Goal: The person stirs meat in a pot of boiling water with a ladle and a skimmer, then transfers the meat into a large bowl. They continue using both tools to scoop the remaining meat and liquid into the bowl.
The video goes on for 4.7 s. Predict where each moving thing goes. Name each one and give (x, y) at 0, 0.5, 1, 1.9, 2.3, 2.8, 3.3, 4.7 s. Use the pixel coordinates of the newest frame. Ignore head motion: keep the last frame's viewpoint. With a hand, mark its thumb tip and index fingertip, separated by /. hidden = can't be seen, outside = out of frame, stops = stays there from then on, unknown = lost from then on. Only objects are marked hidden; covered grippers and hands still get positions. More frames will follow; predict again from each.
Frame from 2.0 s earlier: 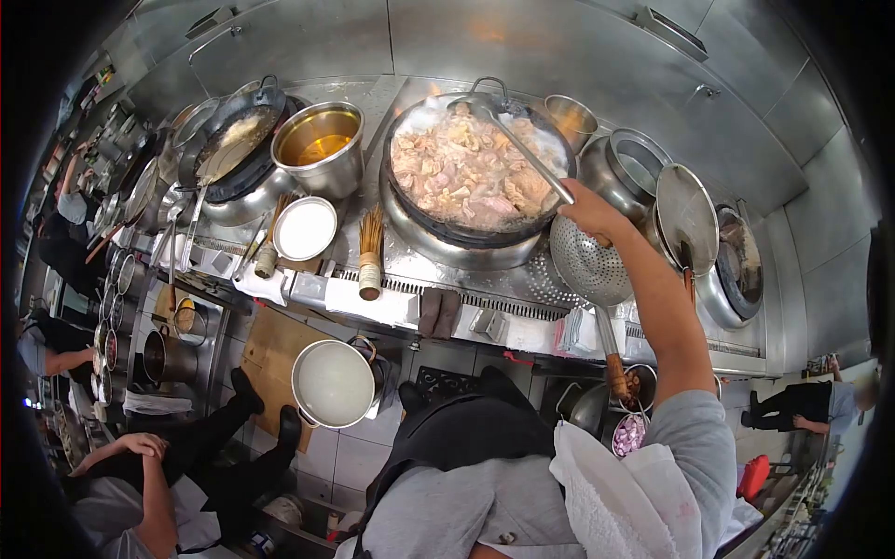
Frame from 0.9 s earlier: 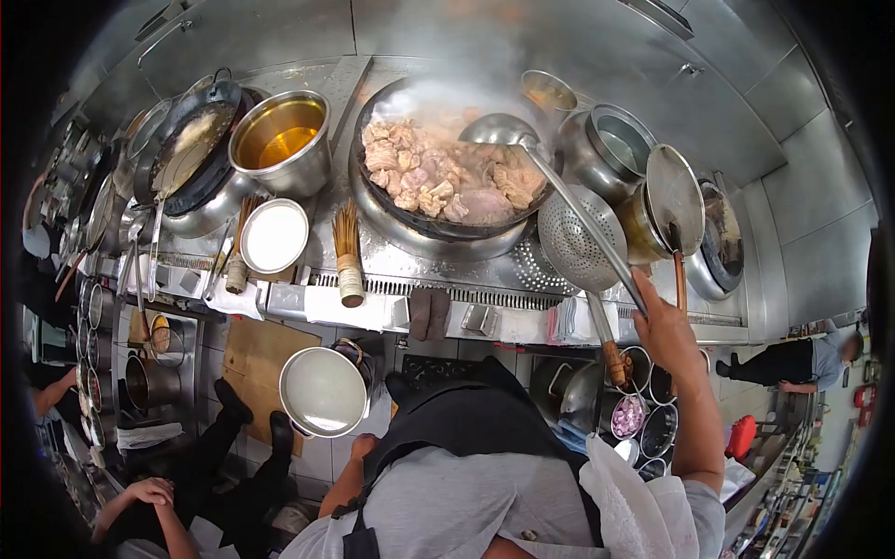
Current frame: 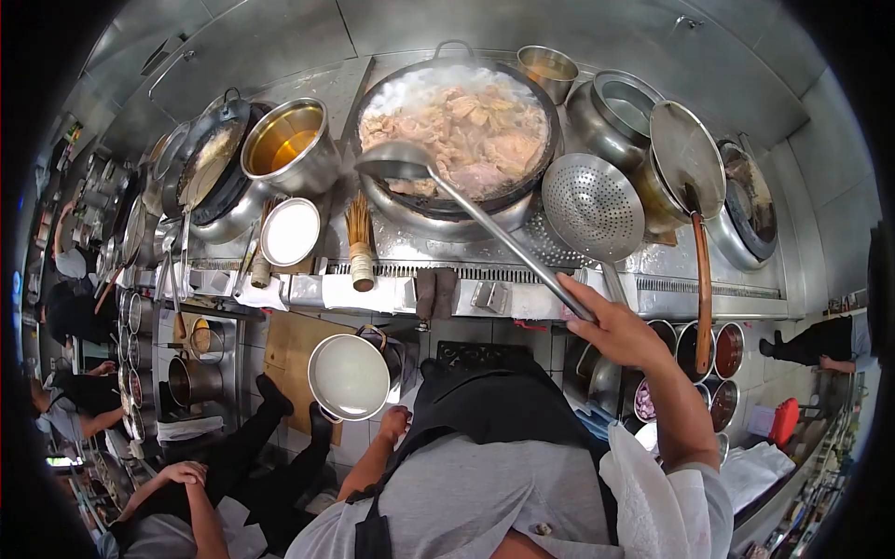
long steel ladle with wooden grip: (461, 201) (438, 157) (504, 132) (725, 183) (723, 105) (557, 90) (509, 124) (612, 114)
perforated steel skimmer with wooden grip: (593, 210) (593, 210) (593, 210) (600, 215) (571, 138) (397, 43) (400, 67) (408, 58)
boiled meat pieces: (454, 143) (454, 143) (454, 143) (454, 143) (454, 143) (454, 143) (441, 121) (419, 60)
left hand: (410, 412)/(412, 412) (413, 425)/(413, 421) (407, 420)/(410, 415) (649, 311)/(644, 321) (562, 330)/(549, 292) (326, 137)/(321, 117) (357, 155)/(353, 150) (403, 145)/(406, 139)
right hand: (573, 327)/(566, 274) (533, 282)/(528, 232) (566, 254)/(570, 207) (700, 354)/(719, 320) (698, 281)/(719, 243) (593, 186)/(600, 148) (524, 194)/(534, 169) (684, 299)/(691, 238)

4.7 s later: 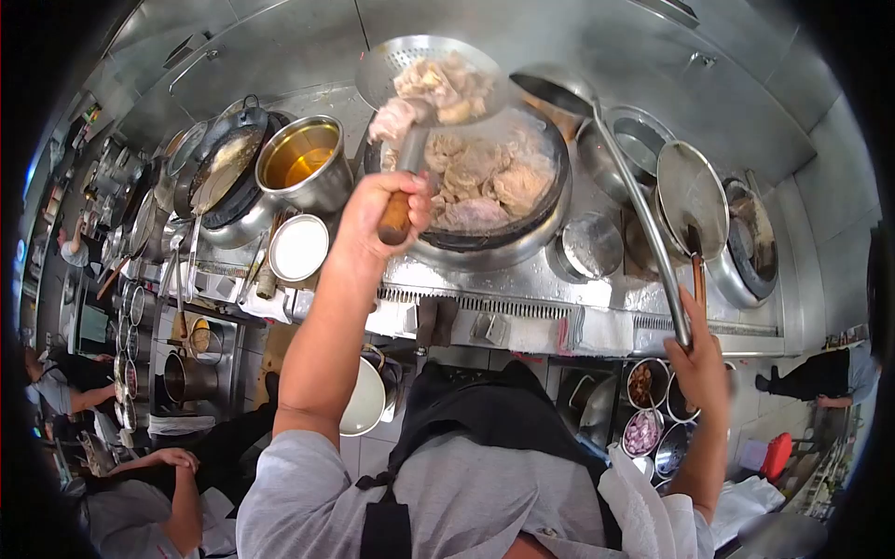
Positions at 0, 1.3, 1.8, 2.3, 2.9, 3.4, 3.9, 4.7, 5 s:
long steel ladle with wooden grip: (620, 161) (557, 170) (512, 199) (483, 162) (526, 146) (571, 188) (530, 326) outside outside
perforated steel skimmer with wooden grip: (427, 87) (417, 60) (410, 70) (435, 104) (449, 127) (444, 81) (376, 257) hidden hidden
boiled meat pieces: (436, 92) (429, 62) (419, 76) (455, 113) (455, 133) (463, 86) (401, 243) outside outside
left hand: (416, 183)/(419, 176) (387, 178)/(413, 166) (389, 181)/(401, 170) (415, 210)/(425, 202) (425, 242)/(444, 230) (407, 217)/(436, 198) (445, 494)/(440, 436) outside outside
right hand: (675, 344)/(686, 286) (599, 288)/(605, 239) (591, 327)/(589, 276) (570, 322)/(571, 262) (575, 301)/(588, 245) (569, 285)/(573, 254) (623, 414)/(582, 366) outside outside

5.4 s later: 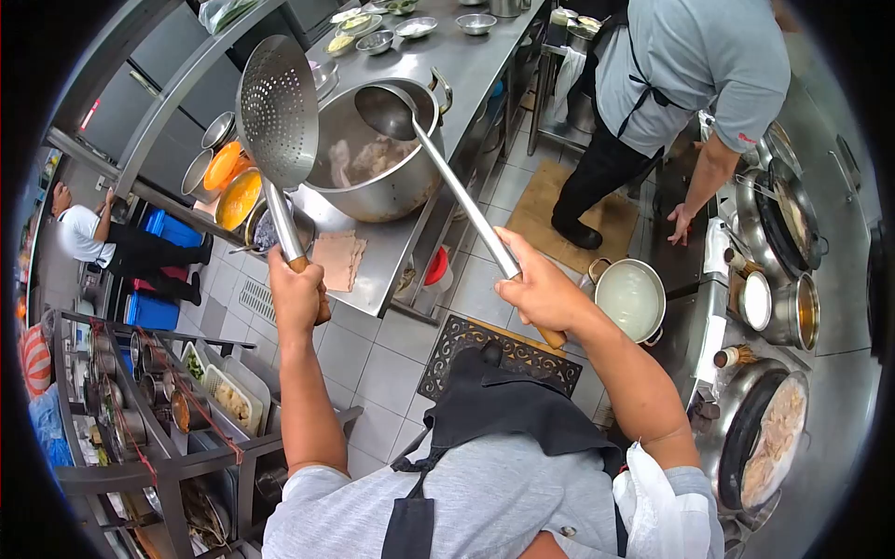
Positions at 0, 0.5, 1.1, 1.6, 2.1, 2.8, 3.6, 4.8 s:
long steel ladle with wooden grip: (439, 162) (657, 203) (780, 512) (773, 516) (784, 476) (799, 480) (749, 533) (764, 503)
perforated steel skimmer with wooden grip: (277, 116) (435, 146) (823, 390) (832, 409) (828, 407) (826, 429) (840, 441) (838, 461)
boiled meat pieces: (369, 159) hidden hidden hidden hidden (816, 439) (834, 429) (835, 444)
left hand: (316, 268)/(298, 245) (450, 386)/(444, 334) (745, 426)/(749, 405) (802, 381)/(808, 369) (791, 403)/(793, 399) (799, 432)/(796, 435) (813, 434)/(810, 434) (818, 440)/(814, 448)
right hand: (500, 286)/(499, 230) (610, 396)/(625, 351) (704, 548)/(721, 543) (732, 541)/(740, 545) (763, 483)/(763, 486) (767, 496)/(772, 493) outside outside/(727, 552)

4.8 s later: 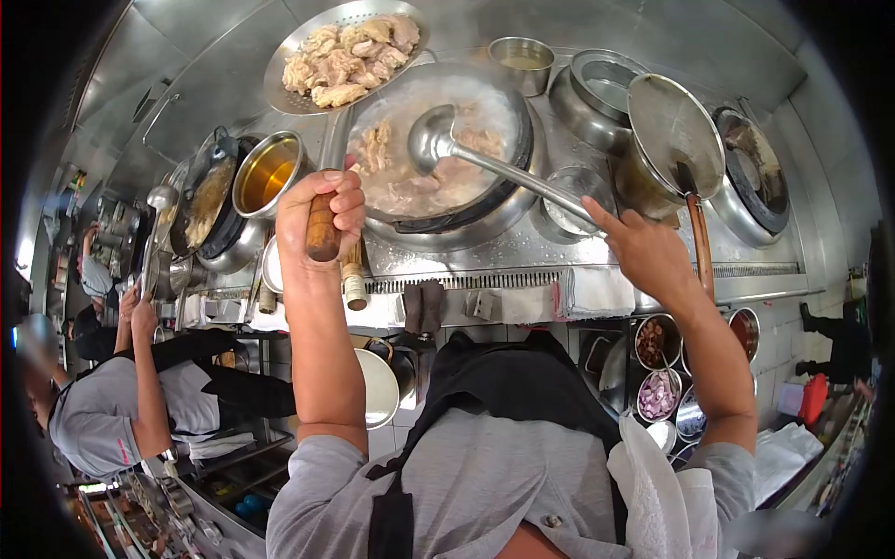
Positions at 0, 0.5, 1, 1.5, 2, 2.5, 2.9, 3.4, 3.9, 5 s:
long steel ladle with wooden grip: (492, 165) (578, 144) (547, 136) (457, 137) (468, 151) (527, 122) (529, 120) (500, 184) (446, 361) outside
perforated steel skimmer with wooden grip: (345, 60) (346, 63) (341, 65) (325, 67) (315, 84) (319, 101) (338, 99) (420, 113) (312, 335) outside
boiled meat pieces: (350, 60) (351, 63) (350, 67) (333, 69) (324, 85) (331, 101) (349, 98) (416, 109) (320, 302) outside
left hand: (329, 177)/(353, 157) (329, 182)/(355, 160) (329, 190)/(351, 167) (320, 201)/(341, 174) (317, 205)/(336, 183) (331, 216)/(346, 198) (341, 220)/(358, 202) (422, 248)/(437, 228) (413, 491)/(404, 439) outside
right hand: (621, 239)/(592, 199) (700, 248)/(678, 198) (643, 220)/(626, 176) (528, 200)/(518, 163) (576, 259)/(568, 212) (552, 270)/(565, 225) (582, 274)/(588, 224) (552, 245)/(535, 238) (539, 418)/(498, 392) outside

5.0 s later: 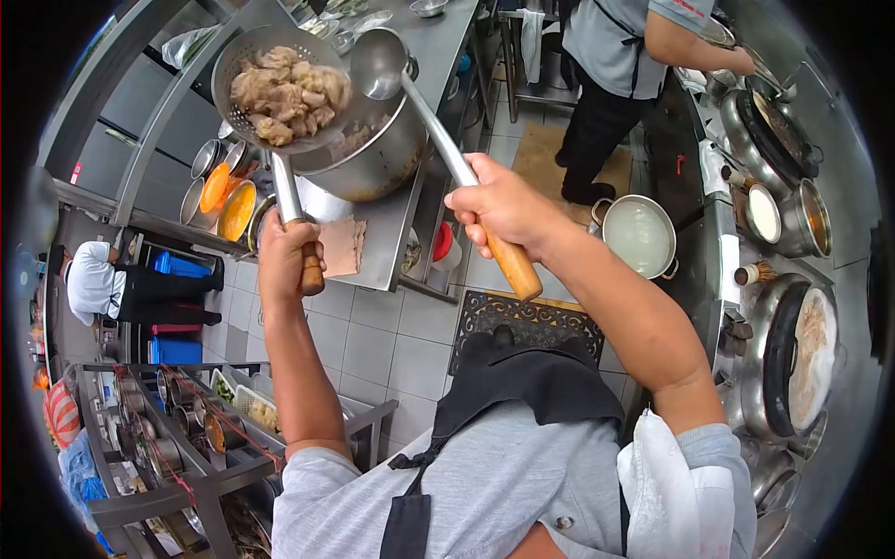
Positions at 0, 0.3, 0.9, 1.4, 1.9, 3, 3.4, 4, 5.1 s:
long steel ladle with wooden grip: (427, 119) (411, 129) (665, 176) (838, 416) (826, 434) (852, 377) (834, 450) (808, 388) hidden
perforated steel skimmer with wooden grip: (281, 92) (271, 100) (587, 133) (846, 282) (853, 316) (864, 325) hidden hidden hidden
boiled meat pieces: (288, 94) (354, 135) hidden hidden hidden (856, 328) (864, 334) (867, 327) hidden
left hand: (313, 227)/(301, 208) (313, 238)/(286, 214) (513, 312)/(528, 265) (776, 313)/(778, 289) (819, 296)/(821, 282) (838, 327)/(836, 327) (847, 330)/(844, 332) (850, 321)/(847, 326) unknown
right hand: (451, 200)/(447, 183) (466, 226)/(466, 183) (668, 373)/(659, 319) (777, 467)/(795, 460) (792, 469)/(800, 465) (816, 406)/(824, 404) (776, 503)/(800, 497) (757, 439)/(775, 434) (801, 482)/(808, 491)

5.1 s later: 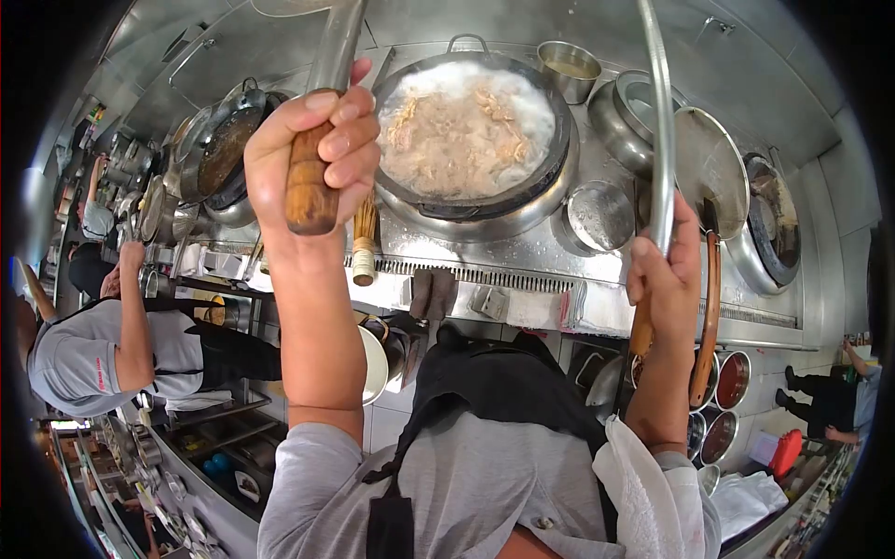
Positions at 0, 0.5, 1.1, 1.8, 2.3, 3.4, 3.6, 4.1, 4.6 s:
long steel ladle with wooden grip: (661, 105) (587, 173) (381, 375) outside outside (582, 115) (589, 104) (540, 135) (465, 142)
perforated steel skimmer with wooden grip: (322, 11) (471, 93) (254, 339) outside outside (313, 139) (353, 79) (398, 70) (408, 94)
boiled meat pieces: hidden (463, 93) (264, 306) outside outside hidden hidden hidden (407, 98)
left hand: (318, 98)/(374, 65) (444, 222)/(467, 203) (359, 515)/(352, 450) outside outside (341, 315)/(317, 283) (338, 220)/(317, 188) (355, 163)/(351, 148) (398, 169)/(394, 172)
right hand: (639, 241)/(662, 189) (600, 275)/(593, 252) (480, 447)/(442, 410) outside outside (626, 229)/(628, 180) (635, 206)/(637, 166) (556, 226)/(567, 196) (468, 197)/(478, 181)

